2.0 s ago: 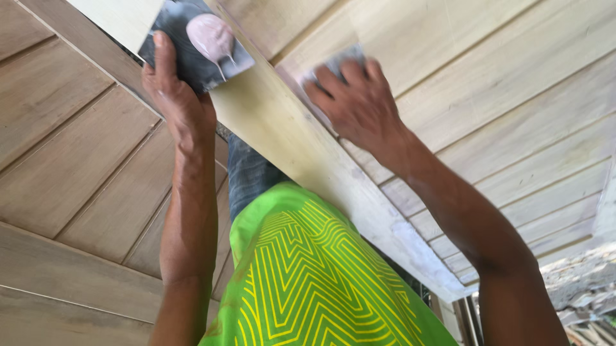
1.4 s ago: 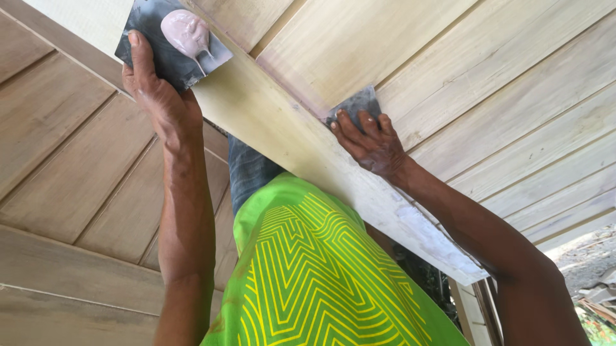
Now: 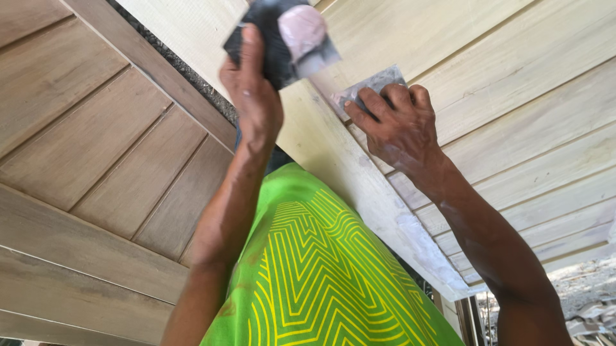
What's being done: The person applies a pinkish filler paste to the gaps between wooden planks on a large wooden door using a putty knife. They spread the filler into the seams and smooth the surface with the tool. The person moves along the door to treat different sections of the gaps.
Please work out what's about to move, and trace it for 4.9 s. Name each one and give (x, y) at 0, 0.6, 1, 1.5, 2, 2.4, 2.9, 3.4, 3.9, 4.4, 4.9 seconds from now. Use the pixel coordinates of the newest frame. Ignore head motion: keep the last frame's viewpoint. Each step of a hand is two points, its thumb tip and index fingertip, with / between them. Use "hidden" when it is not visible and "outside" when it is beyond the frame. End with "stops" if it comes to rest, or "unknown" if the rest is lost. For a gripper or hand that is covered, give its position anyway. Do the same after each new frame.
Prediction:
dark metal scraper with pink filler blob: (282, 40) (232, 49) (235, 47) (232, 41) (235, 42) (235, 41) (241, 60) (294, 118) (299, 138) (307, 118) (348, 129)
gray metal putty knife: (372, 94) (376, 119) (382, 110) (357, 68) (373, 103) (399, 128) (413, 147) (405, 148) (409, 151) (443, 124) (445, 159)
left hand: (249, 34)/(273, 28) (198, 37)/(213, 29) (203, 39)/(220, 31) (201, 30)/(217, 32) (206, 37)/(224, 34) (202, 35)/(212, 30) (213, 54)/(228, 48) (278, 104)/(288, 101) (288, 131)/(296, 127) (288, 123)/(298, 121) (336, 127)/(346, 124)
right hand: (367, 115)/(349, 106) (369, 141)/(356, 131) (373, 133)/(365, 126) (354, 80)/(338, 75) (367, 128)/(357, 119) (396, 154)/(379, 144) (411, 161)/(396, 150) (402, 165)/(387, 154) (413, 162)/(396, 154) (438, 142)/(424, 134) (441, 166)/(434, 159)

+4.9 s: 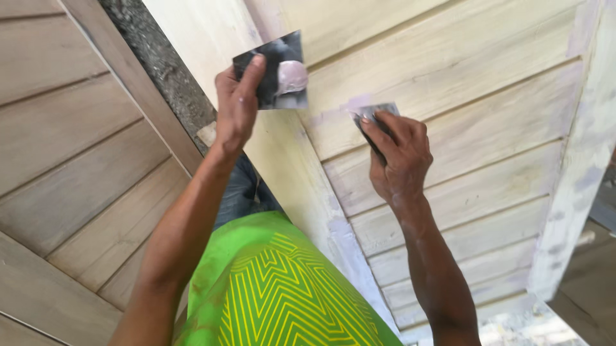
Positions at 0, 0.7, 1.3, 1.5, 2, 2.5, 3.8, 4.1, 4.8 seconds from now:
dark metal scraper with pink filler blob: (274, 74) (289, 85) (237, 72) (242, 75) (241, 72) (238, 72) (246, 80) (246, 80) (239, 72)
gray metal putty knife: (376, 123) (337, 113) (318, 91) (327, 113) (322, 89) (316, 93) (334, 131) (346, 160) (357, 115)
left hand: (258, 63)/(274, 70) (276, 74)/(289, 90) (205, 63)/(217, 61) (209, 58)/(219, 66) (210, 58)/(219, 64) (208, 62)/(214, 60) (205, 59)/(210, 59) (207, 55)/(214, 55) (210, 51)/(219, 52)
right hand: (372, 135)/(364, 119) (333, 132)/(317, 122) (322, 114)/(297, 94) (328, 141)/(306, 119) (325, 111)/(303, 94) (322, 112)/(295, 93) (338, 153)/(317, 139) (343, 174)/(328, 161) (360, 137)/(342, 122)

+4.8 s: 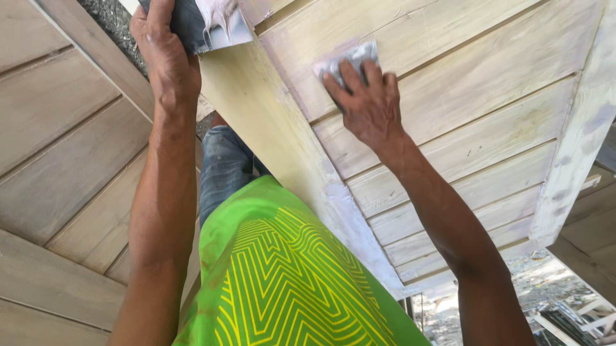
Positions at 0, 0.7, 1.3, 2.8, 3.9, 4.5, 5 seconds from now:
dark metal scraper with pink filler blob: (204, 19) (202, 2) (335, 40) outside outside (153, 5) (168, 33)
gray metal putty knife: (347, 65) (385, 45) (389, 76) (401, 46) (487, 14) outside (260, 38)
left hand: outside outside (323, 29)/(325, 56) outside outside outside (124, 8)/(151, 9)
right hand: (352, 92)/(330, 76) (386, 72)/(368, 57) (377, 104)/(367, 84) (400, 73)/(384, 55) (470, 50)/(458, 27) outside (272, 45)/(249, 18)

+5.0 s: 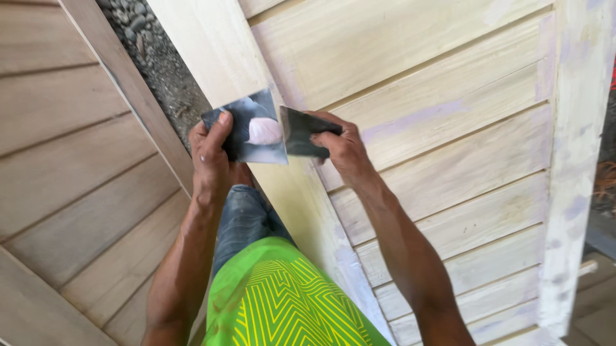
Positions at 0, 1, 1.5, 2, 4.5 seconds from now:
dark metal scraper with pink filler blob: (248, 129) (318, 145) (355, 174) (359, 172) (396, 37)
gray metal putty knife: (307, 133) (386, 173) (414, 177) (456, 197) (492, 98)
left hand: (226, 115)/(240, 114) (300, 133)/(313, 132) (355, 148)/(353, 173) (347, 155)/(355, 148) (375, 26)/(394, 16)
right hand: (315, 138)/(301, 120) (396, 185)/(398, 164) (429, 196)/(426, 171) (460, 215)/(471, 199) (492, 120)/(478, 108)

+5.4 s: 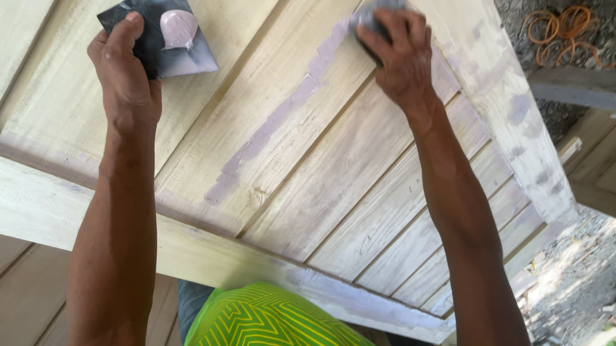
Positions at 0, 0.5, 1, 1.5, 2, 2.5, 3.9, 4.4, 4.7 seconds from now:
dark metal scraper with pink filler blob: (159, 37) (158, 26) (159, 31) (161, 29) (166, 22) (166, 34) (164, 31) (201, 252) (271, 306)
gray metal putty knife: (373, 25) (367, 14) (374, 4) (252, 153) (373, 4) outside (268, 145) (325, 298) outside
left hand: (131, 20)/(143, 38) (124, 2)/(137, 33) (126, 14)/(138, 33) (120, 4)/(141, 30) (138, 8)/(146, 22) (140, 18)/(148, 31) (127, 5)/(149, 23) (182, 244)/(202, 230) (259, 310)/(268, 297)
right hand: (386, 51)/(362, 36) (370, 38)/(362, 5) (381, 27)/(371, 1) (259, 166)/(247, 144) (374, 34)/outside (356, 30)/outside (273, 161)/(260, 134) (334, 300)/(336, 281) outside

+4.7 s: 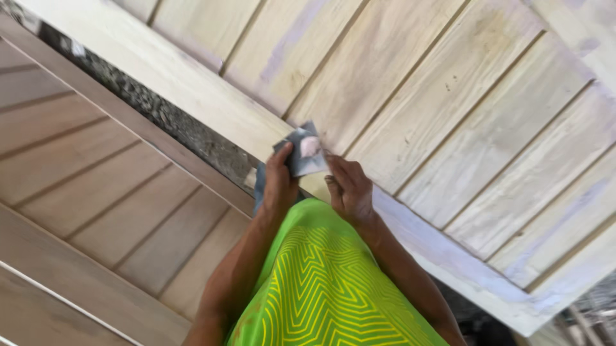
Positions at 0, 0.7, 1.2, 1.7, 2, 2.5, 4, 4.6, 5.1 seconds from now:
dark metal scraper with pink filler blob: (301, 151) (243, 117) (230, 125) (235, 124) (229, 122) (236, 123) (236, 119) stops
gray metal putty knife: (332, 163) (272, 111) (293, 39) (300, 35) (293, 49) (280, 63) (316, 6) outside (298, 17)
left hand: (291, 149)/(300, 145) (231, 112)/(244, 110) (220, 125)/(229, 121) (228, 124)/(237, 123) (221, 122)/(228, 118) (229, 123)/(240, 121) (224, 116)/(232, 114) (217, 111)/(232, 115) (221, 114)/(228, 111)
right hand: (330, 181)/(330, 165) (286, 129)/(267, 131) (303, 51)/(284, 50) (310, 47)/(295, 47) (305, 62)/(286, 60) (296, 79)/(274, 78) (311, 12)/outside outside (295, 21)/(292, 7)

